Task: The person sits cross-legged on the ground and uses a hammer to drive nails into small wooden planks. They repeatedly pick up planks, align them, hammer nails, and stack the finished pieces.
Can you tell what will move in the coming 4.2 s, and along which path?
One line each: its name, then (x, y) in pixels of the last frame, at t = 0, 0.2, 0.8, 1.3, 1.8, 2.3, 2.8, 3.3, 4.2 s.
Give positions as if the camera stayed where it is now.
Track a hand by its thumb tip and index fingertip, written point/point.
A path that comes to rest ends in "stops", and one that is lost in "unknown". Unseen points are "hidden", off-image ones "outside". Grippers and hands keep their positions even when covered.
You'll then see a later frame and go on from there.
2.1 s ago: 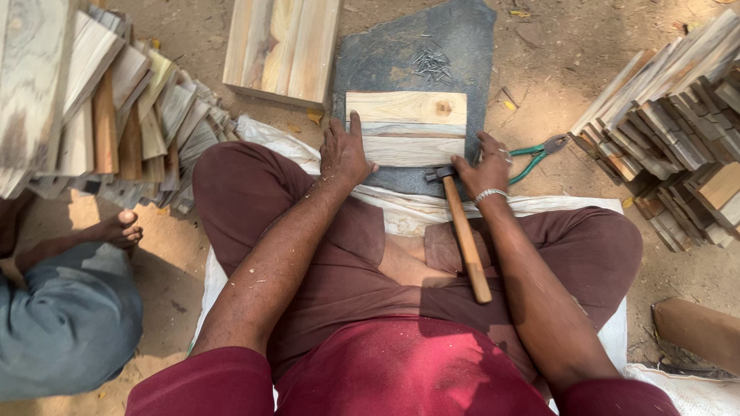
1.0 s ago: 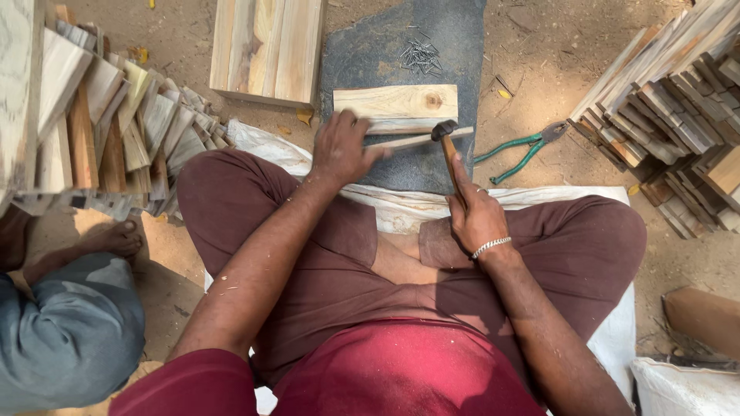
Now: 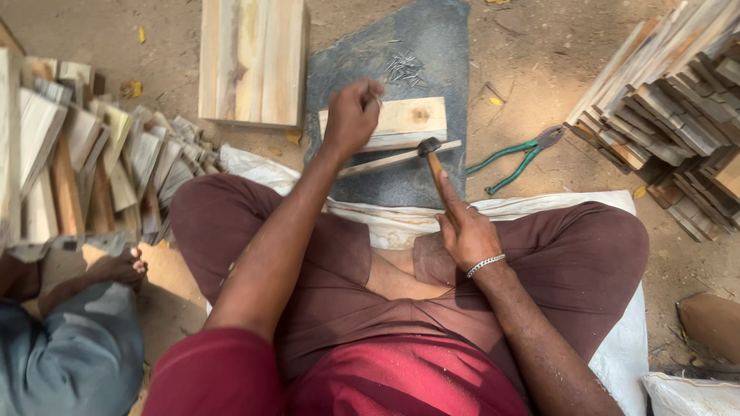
claw hammer with wooden handle: (443, 185) (442, 183) (438, 180) (439, 180) (448, 188) (426, 183) (526, 199) (424, 179) (449, 152)
greyish-white wooden plank: (395, 158) (395, 158) (389, 156) (389, 158) (387, 158) (387, 159) (385, 151) (388, 162) (388, 172)
left hand: (374, 104)/(379, 98) (392, 146)/(392, 145) (391, 149)/(390, 151) (392, 152)/(392, 152) (392, 155)/(391, 155) (389, 150)/(389, 150) (389, 159)/(386, 135) (388, 164)/(387, 139) (355, 159)/(332, 135)
right hand: (436, 218)/(445, 169) (435, 217)/(445, 169) (432, 213)/(442, 167) (433, 211)/(448, 167) (438, 210)/(458, 172) (433, 215)/(439, 171) (474, 209)/(487, 190) (430, 210)/(434, 168) (430, 167)/(449, 149)

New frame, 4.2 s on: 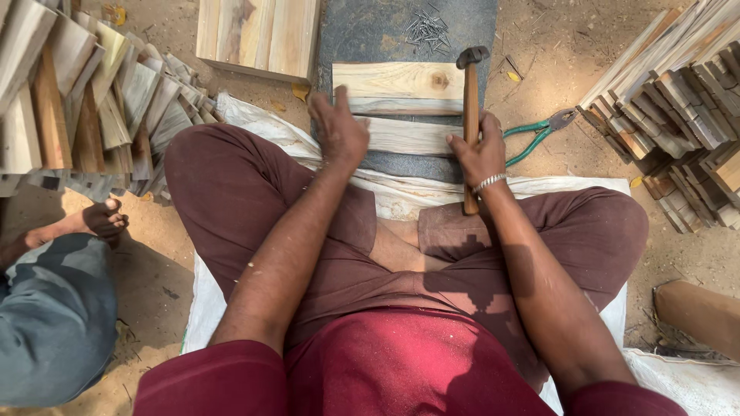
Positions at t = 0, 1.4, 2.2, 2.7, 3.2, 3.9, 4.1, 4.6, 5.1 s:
claw hammer with wooden handle: (471, 121) (551, 49) (531, 122) (600, 194) (478, 142) (568, 170) (469, 148) stops
greyish-white wooden plank: (405, 136) (407, 144) (421, 149) (422, 107) (420, 106) (422, 116) stops
narrow blue-grey wooden strip: (402, 106) (406, 112) (417, 121) (418, 100) (417, 100) (422, 109) (416, 114) hidden hidden
left hand: (371, 121)/(349, 92) (396, 150)/(401, 125) (394, 158)/(405, 119) (371, 106)/(383, 103) (375, 113)/(385, 101) (386, 126)/(386, 115) (385, 126)/(386, 119) (396, 35)/(398, 34) (397, 26)/(404, 14)
right hand: (449, 135)/(471, 119) (520, 62)/(526, 64) (502, 134)/(507, 130) (520, 164)/(537, 142) (471, 167)/(487, 164) (514, 178)/(521, 172) (460, 178)/(480, 177) (460, 175)/(481, 175) (461, 172)/(480, 175)

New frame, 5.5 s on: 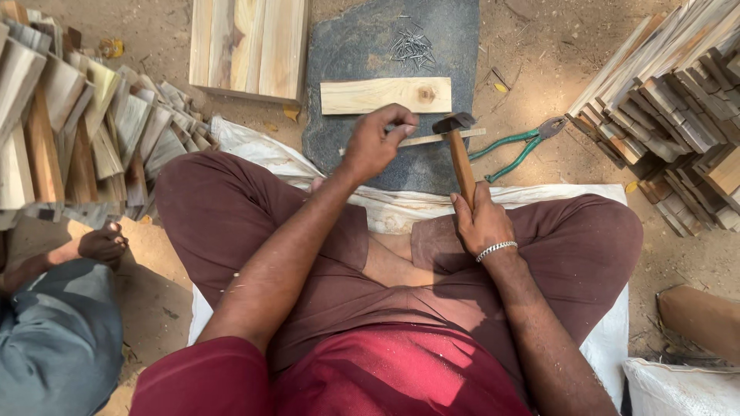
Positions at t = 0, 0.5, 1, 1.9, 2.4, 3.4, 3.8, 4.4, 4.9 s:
claw hammer with wooden handle: (462, 169) (461, 167) (487, 172) (486, 182) (471, 171) (459, 166) (463, 170) (497, 164) (450, 132)
greyish-white wooden plank: (413, 141) (413, 139) (413, 138) (411, 137) (411, 139) (411, 141) (424, 141) (430, 173) (409, 144)
left hand: (413, 124)/(413, 123) (413, 134)/(413, 137) (415, 136)/(412, 134) (414, 139)/(413, 137) (415, 134)/(414, 132) (411, 142)/(409, 122) (416, 144)/(413, 122) (433, 193)/(438, 147) (410, 163)/(407, 114)
right hand: (455, 196)/(476, 196) (453, 194)/(473, 197) (475, 197)/(484, 188) (467, 201)/(480, 198) (478, 202)/(494, 203) (459, 194)/(477, 198) (459, 197)/(479, 197) (481, 178)/(484, 186) (444, 155)/(459, 162)

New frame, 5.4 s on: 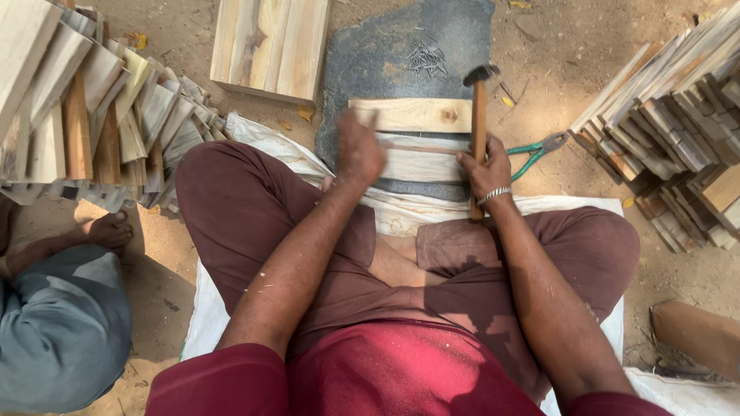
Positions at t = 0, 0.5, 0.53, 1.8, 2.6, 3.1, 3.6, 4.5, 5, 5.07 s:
claw hammer with wooden handle: (479, 136) (469, 130) (468, 130) (499, 83) (563, 181) (493, 197) (498, 204) (465, 223) stops
greyish-white wooden plank: (419, 166) (414, 162) (414, 162) (410, 169) (433, 176) (428, 174) (426, 178) (441, 168) (619, 157) (587, 156)
narrow blue-grey wooden strip: (419, 143) (414, 139) (414, 140) (409, 144) (435, 172) (430, 170) (428, 174) (436, 138) (622, 121) (593, 122)
pale plank with a knot: (413, 116) (416, 110) (415, 110) (397, 115) (435, 170) (429, 169) (426, 172) (423, 111) (623, 90) (594, 89)
left hand: (389, 143)/(370, 112) (372, 141)/(357, 113) (372, 141)/(357, 112) (402, 177)/(391, 139) (367, 166)/(377, 162) (363, 165)/(374, 162) (367, 163)/(375, 160) (335, 93)/(304, 63) (330, 99)/(310, 79) (332, 102)/(313, 81)
right hand: (456, 152)/(475, 131) (456, 153)/(474, 139) (457, 153)/(474, 139) (481, 109)/(482, 95) (540, 182)/(539, 189) (488, 223)/(508, 225) (486, 228)/(505, 228) (465, 139)/(475, 128) (651, 121)/(660, 115) (607, 126)/(621, 115)

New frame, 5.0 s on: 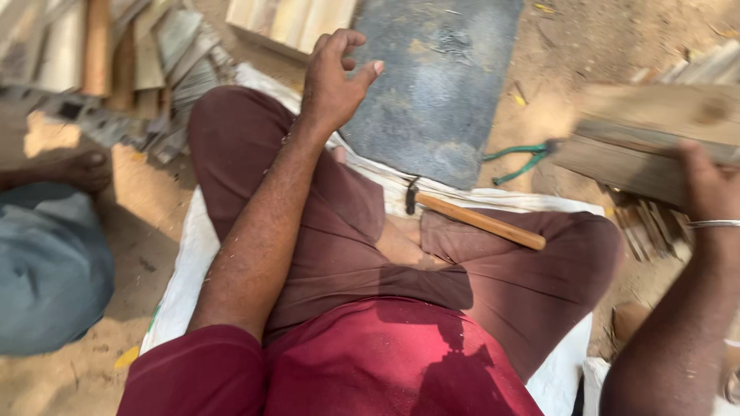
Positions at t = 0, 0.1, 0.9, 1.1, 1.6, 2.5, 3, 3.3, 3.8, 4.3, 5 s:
greyish-white wooden plank: (642, 176) (615, 169) outside outside outside hidden hidden hidden hidden hidden hidden
narrow blue-grey wooden strip: (653, 141) (628, 137) outside outside outside hidden hidden hidden hidden hidden hidden
pale plank with a knot: (668, 111) (644, 105) outside outside outside hidden hidden hidden hidden hidden hidden
cream wooden plank: hidden hidden hidden hidden hidden (36, 26) (63, 35) (174, 13) (462, 130) (453, 125) (448, 120)
reddish-brown grained plank: hidden hidden hidden hidden hidden outside outside outside (461, 89) (454, 77) (454, 77)
narrow cream wooden strip: hidden hidden hidden hidden hidden outside (17, 8) outside (464, 110) (456, 107) (458, 104)
left hand: (379, 67)/(361, 40) (381, 69)/(364, 43) (398, 94)/(392, 67) (414, 97)/(406, 73) (400, 105)/(392, 84) (100, 98)/outside (107, 74)/outside (233, 75)/(11, 20) (442, 145)/(420, 81) (422, 138)/(404, 85) (418, 136)/(405, 83)
right hand: (686, 145)/(692, 141) (645, 143)/(658, 135) outside outside outside/(723, 248) (323, 18)/outside outside outside (470, 150)/(499, 111) (470, 150)/(507, 111) (477, 141)/(503, 117)

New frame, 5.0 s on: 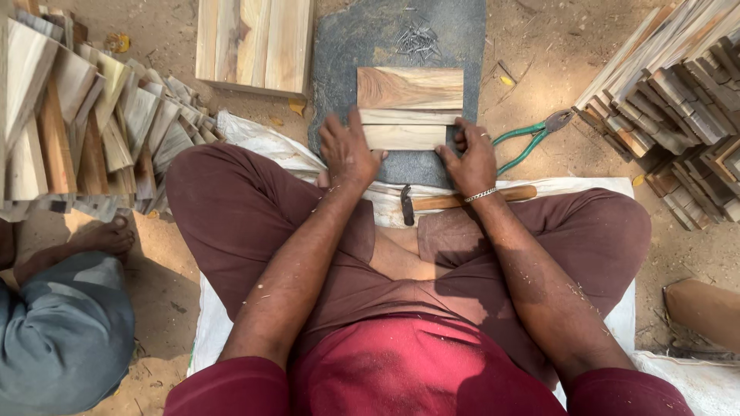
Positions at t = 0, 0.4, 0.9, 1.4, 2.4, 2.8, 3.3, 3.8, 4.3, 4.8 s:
claw hammer with wooden handle: (460, 200) (460, 200) (460, 200) (460, 200) (490, 206) (497, 162) (457, 168) (517, 161) (476, 142) (459, 171)
left hand: (382, 157)/(356, 112) (385, 152)/(370, 130) (395, 58)/(396, 57) (402, 75)/(411, 64) (414, 133)/(414, 133) (415, 134)/(416, 134) (415, 135)/(415, 134) (415, 139)/(414, 125) (408, 143)/(408, 129) (410, 142)/(409, 127)
right hand: (440, 150)/(460, 122) (452, 147)/(461, 130) (453, 150)/(461, 137) (456, 149)/(465, 134) (461, 220)/(468, 204) (479, 186)/(496, 183) (452, 194)/(473, 192) (491, 181)/(500, 176) (462, 172)/(477, 177) (451, 189)/(471, 189)

